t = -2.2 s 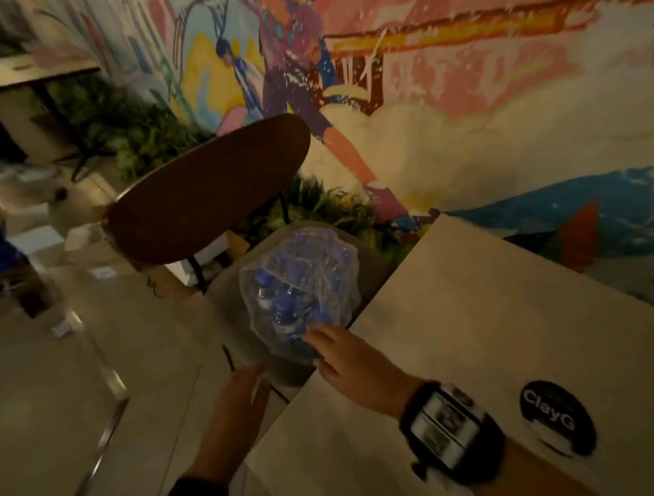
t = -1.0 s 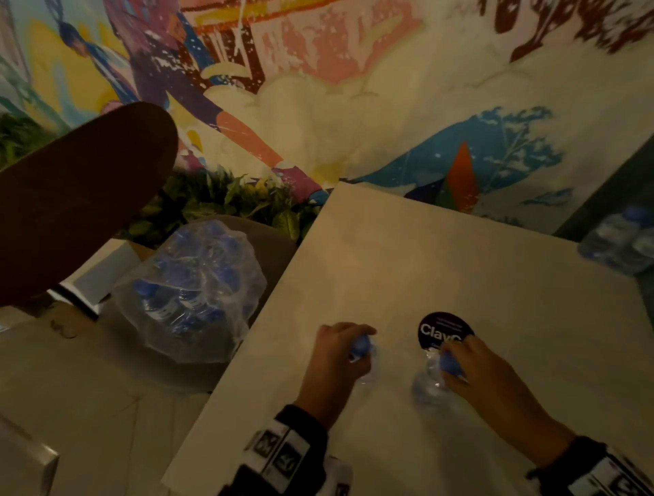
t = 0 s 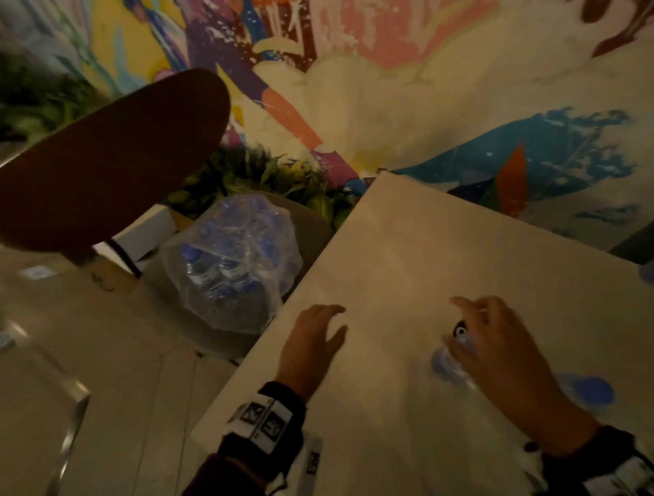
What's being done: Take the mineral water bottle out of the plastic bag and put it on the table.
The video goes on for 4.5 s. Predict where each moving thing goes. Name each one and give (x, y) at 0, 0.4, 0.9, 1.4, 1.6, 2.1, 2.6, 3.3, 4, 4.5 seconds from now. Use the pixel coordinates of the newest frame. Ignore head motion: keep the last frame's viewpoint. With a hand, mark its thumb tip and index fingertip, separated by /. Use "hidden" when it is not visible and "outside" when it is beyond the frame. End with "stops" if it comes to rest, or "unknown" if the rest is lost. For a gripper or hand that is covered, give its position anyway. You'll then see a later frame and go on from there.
small water bottle with blue cap: (199, 266) (199, 266) (203, 257) (208, 280) (230, 315) (439, 434) (491, 414) (490, 407) stops
small water bottle with blue cap: hidden (225, 268) (218, 260) (221, 276) (253, 320) (513, 479) (564, 458) (571, 450) stops
small water bottle with blue cap: hidden hidden hidden hidden hidden hidden hidden hidden (255, 245) (255, 262)
left hand: (346, 329)/(345, 309) (208, 292)/(200, 273) (205, 265)/(194, 236) (210, 285)/(207, 266) (230, 313)/(230, 292) (444, 438)/(460, 418) (503, 410)/(513, 394) (309, 339)/(309, 332) (222, 257)/(205, 231) (221, 258)/(216, 236)
right hand: (449, 340)/(458, 309) (213, 323)/(216, 292) (213, 271)/(220, 231) (224, 274)/(224, 257) (259, 316)/(258, 296) outside/(520, 483) (578, 458)/(585, 441) (352, 372)/(354, 341) (238, 270)/(254, 229) (255, 272)/(252, 250)

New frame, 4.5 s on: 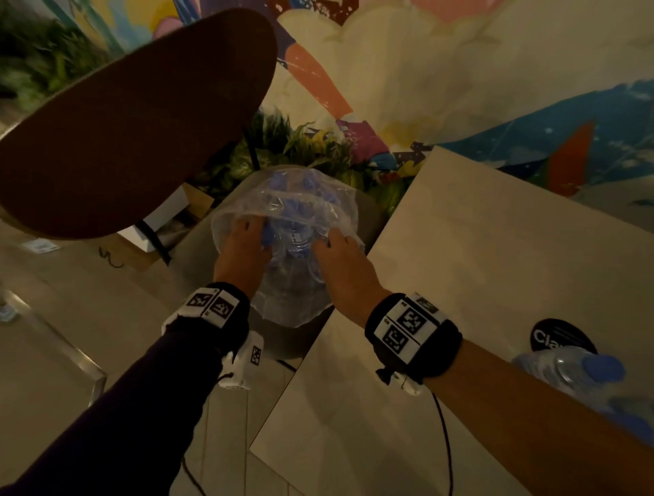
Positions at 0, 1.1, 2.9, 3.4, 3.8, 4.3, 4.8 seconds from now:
small water bottle with blue cap: (270, 240) outside hidden hidden hidden outside outside
small water bottle with blue cap: (320, 256) outside hidden hidden hidden hidden hidden
small water bottle with blue cap: hidden hidden hidden (273, 271) (354, 332) (458, 338) (446, 332)
small water bottle with blue cap: hidden hidden hidden (316, 269) (450, 370) (520, 365) hidden
left hand: (273, 247)/(266, 222) outside (298, 228)/(301, 209) (288, 282)/(291, 263) (382, 344)/(392, 329) (490, 340)/(498, 329) (393, 295)/(394, 281)
right hand: (319, 268)/(315, 241) outside (319, 216)/(320, 211) (328, 261)/(324, 244) (456, 354)/(454, 335) (537, 353)/(534, 339) (477, 317)/(474, 280)

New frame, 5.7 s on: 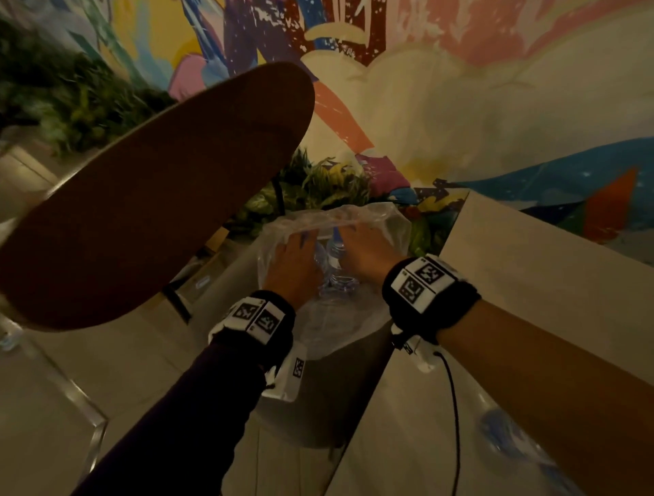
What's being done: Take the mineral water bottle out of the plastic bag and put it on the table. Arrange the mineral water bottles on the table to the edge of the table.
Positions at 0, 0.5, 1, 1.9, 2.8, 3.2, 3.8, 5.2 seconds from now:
small water bottle with blue cap: (312, 256) (321, 298) (314, 389) outside hidden hidden hidden outside
small water bottle with blue cap: (339, 261) (341, 276) (388, 463) outside outside stops
left hand: (319, 267)/(314, 229) (324, 301)/(323, 287) (305, 398)/(337, 373) outside outside outside outside outside
right hand: (337, 255)/(337, 233) (344, 263)/(344, 265) (408, 488)/(425, 491) outside outside outside outside outside

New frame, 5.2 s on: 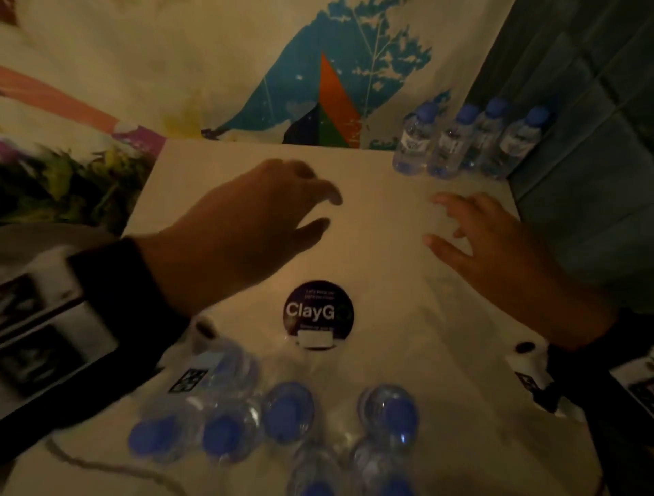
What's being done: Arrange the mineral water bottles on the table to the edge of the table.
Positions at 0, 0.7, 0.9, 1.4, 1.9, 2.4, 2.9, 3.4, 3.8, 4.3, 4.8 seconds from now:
small water bottle with blue cap: (288, 412) (297, 421) (307, 405) (341, 239) (351, 154) (359, 144) (356, 139) stops
small water bottle with blue cap: (388, 414) (383, 414) (382, 412) (395, 204) (383, 148) (386, 145) (387, 138) stops
small water bottle with blue cap: (315, 473) (315, 473) (315, 473) (315, 473) (315, 473) (315, 473) (315, 473) (315, 473) (334, 487) (375, 408) (469, 202)
small water bottle with blue cap: (382, 470) (382, 470) (382, 470) (382, 470) (382, 470) (382, 470) (382, 470) (382, 470) (377, 484) (434, 406) (517, 186)
left hand: (332, 223)/(346, 200) (283, 426)/(310, 414) (292, 413)/(310, 403) (343, 217)/(357, 206) (352, 123)/(354, 129) (365, 107)/(367, 108) (351, 135)/(364, 113) (311, 481)/(327, 421) outside (390, 422)/(413, 392) (490, 180)/(501, 170)
right hand: (426, 241)/(429, 201) (388, 436)/(372, 405) (390, 432)/(374, 403) (403, 195)/(400, 185) (392, 121)/(390, 121) (397, 114)/(391, 112) (411, 185)/(414, 146) outside/(364, 405) outside (450, 423)/(439, 396) (535, 177)/(533, 171)

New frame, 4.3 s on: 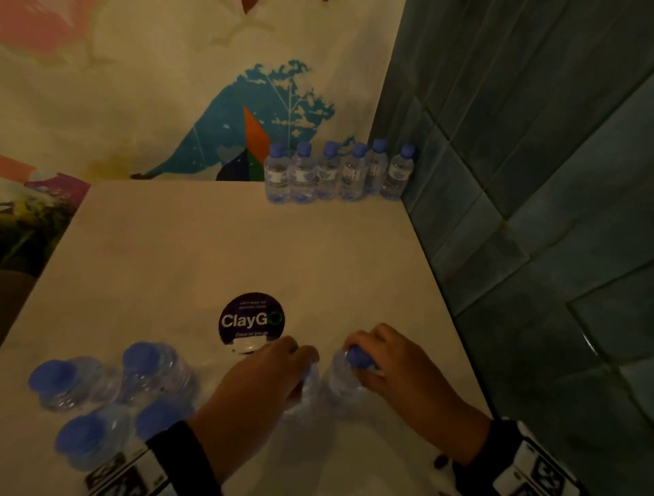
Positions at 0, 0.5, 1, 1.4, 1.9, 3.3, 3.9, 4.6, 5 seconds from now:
small water bottle with blue cap: (302, 389) (373, 213) (379, 194) (379, 193) (380, 184) stops
small water bottle with blue cap: (348, 372) (402, 202) (400, 196) (401, 193) (406, 191) stops
small water bottle with blue cap: (94, 435) (94, 435) (94, 435) (94, 435) (94, 435) (295, 297) (328, 194) (330, 180) (330, 180)
small water bottle with blue cap: (161, 419) (161, 419) (161, 419) (161, 419) (161, 419) (344, 263) (351, 193) (357, 189) (357, 189)
left hand: (306, 382)/(324, 356) (375, 196)/(383, 188) (390, 168)/(391, 170) (386, 171)/(389, 162) (302, 278)/(304, 256) (298, 287)/(306, 263) (332, 176)/(338, 165) (314, 190)/(311, 164) (107, 346)/(109, 309)
right hand: (353, 373)/(344, 354) (408, 193)/(407, 189) (412, 174)/(411, 167) (409, 176)/(413, 157) (353, 266)/(358, 236) (345, 253)/(347, 239) (354, 173)/(357, 172) (350, 197)/(359, 177) (268, 327)/(271, 294)

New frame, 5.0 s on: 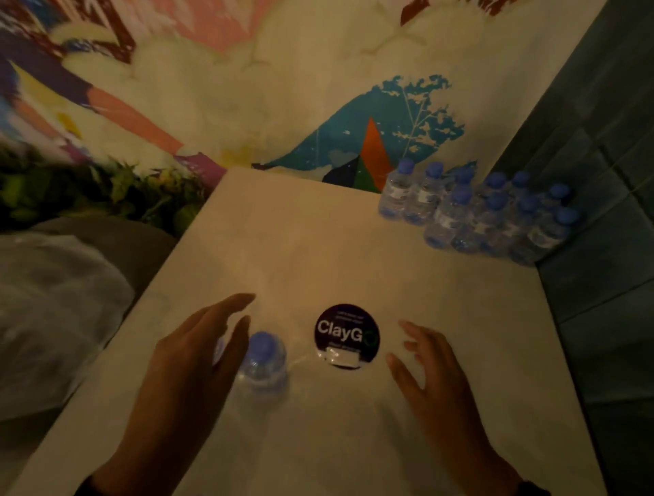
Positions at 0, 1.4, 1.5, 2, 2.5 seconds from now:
small water bottle with blue cap: (219, 353) (378, 231) (391, 222) (401, 211) (401, 210)
small water bottle with blue cap: (264, 363) (424, 227) (425, 217) (421, 211) (431, 208)
left hand: (254, 333)/(260, 298) (381, 217)/(386, 199) (397, 208)/(400, 193) (410, 193)/(411, 184) (412, 190)/(412, 179)
right hand: (389, 356)/(396, 321) (429, 218)/(432, 214) (429, 205)/(432, 205) (428, 194)/(433, 186) (432, 200)/(452, 173)

